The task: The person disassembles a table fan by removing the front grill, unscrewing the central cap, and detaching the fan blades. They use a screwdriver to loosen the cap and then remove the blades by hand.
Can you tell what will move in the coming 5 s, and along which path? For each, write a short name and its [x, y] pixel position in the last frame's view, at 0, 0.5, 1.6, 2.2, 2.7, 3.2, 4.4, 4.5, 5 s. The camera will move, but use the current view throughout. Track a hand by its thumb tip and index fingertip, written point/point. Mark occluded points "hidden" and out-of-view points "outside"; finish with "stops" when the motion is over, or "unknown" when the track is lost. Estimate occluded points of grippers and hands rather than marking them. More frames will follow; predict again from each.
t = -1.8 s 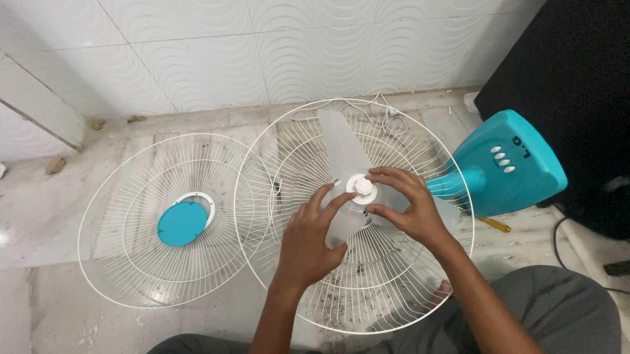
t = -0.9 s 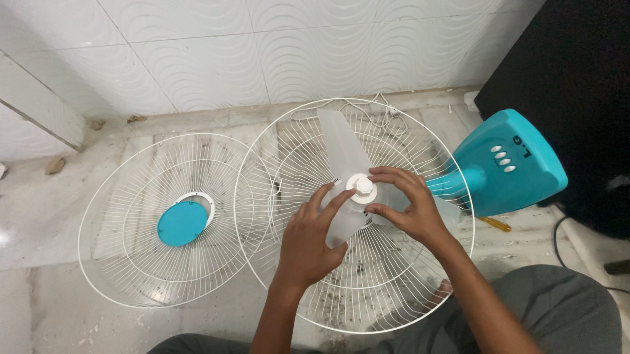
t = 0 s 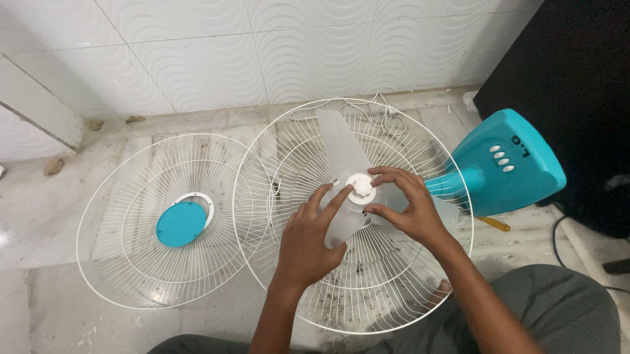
right hand: [365, 215]/[372, 186] [365, 215]/[367, 174] [366, 214]/[370, 182] [365, 215]/[364, 176] [366, 213]/[373, 185] [365, 214]/[368, 181] [366, 215]/[368, 176] [366, 215]/[368, 179] [358, 214]/[362, 175]

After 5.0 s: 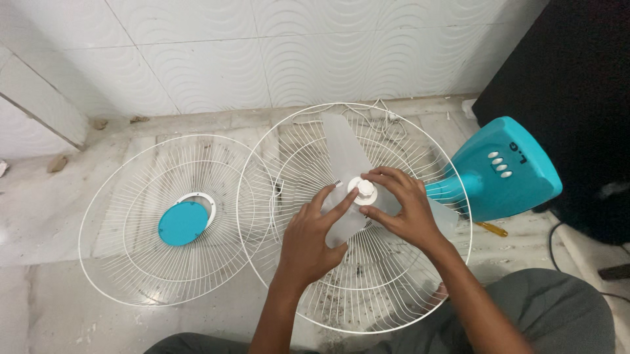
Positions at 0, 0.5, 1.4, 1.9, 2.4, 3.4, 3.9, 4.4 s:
white round blade cap: [363, 191] [362, 192] [353, 213] [298, 207] [187, 212] [197, 220] [187, 223] [187, 222]
translucent three-blade fan propeller: [359, 185] [362, 187] [358, 196] [343, 208] [352, 196] [355, 194] [351, 194] [357, 193]
left hand: [344, 244]/[356, 191] [346, 247]/[336, 182] [353, 231]/[339, 194] [312, 212]/[297, 193] [174, 221]/[193, 210] [188, 229]/[210, 216] [190, 224]/[212, 209] [255, 199]/[251, 188]
right hand: [359, 214]/[364, 177] [356, 211]/[368, 179] [350, 229]/[366, 194] [320, 237]/[344, 185] [347, 204]/[353, 186] [351, 206]/[355, 188] [347, 207]/[352, 189] [360, 227]/[382, 181]

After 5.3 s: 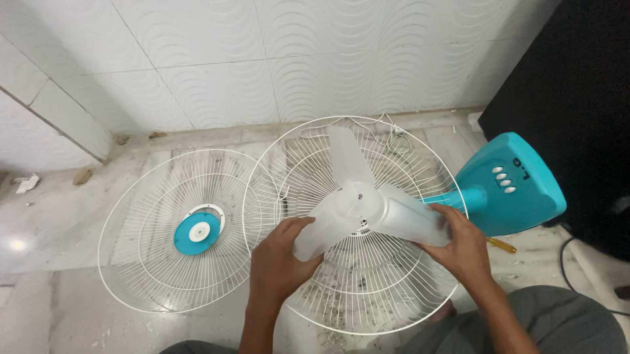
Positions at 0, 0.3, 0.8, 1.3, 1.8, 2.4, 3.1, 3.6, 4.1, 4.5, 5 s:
translucent three-blade fan propeller: [359, 205] [360, 203] [361, 202] [362, 202] [361, 202] [361, 205] [362, 205] [361, 202] [307, 170] [132, 190] [180, 229]
left hand: [323, 257]/[312, 222] [323, 257]/[314, 221] [325, 256]/[314, 222] [327, 256]/[315, 224] [327, 255]/[314, 223] [327, 256]/[314, 226] [324, 255]/[313, 224] [321, 251]/[311, 218] [277, 237]/[256, 208] [175, 247]/[156, 249] [210, 260]/[192, 256]
right hand: [414, 242]/[433, 205] [412, 243]/[431, 203] [413, 243]/[437, 202] [418, 243]/[455, 198] [413, 250]/[436, 199] [411, 250]/[429, 209] [410, 251]/[433, 209] [411, 248]/[435, 204] [425, 224]/[460, 194] [424, 232]/[445, 207] [421, 233]/[437, 210]

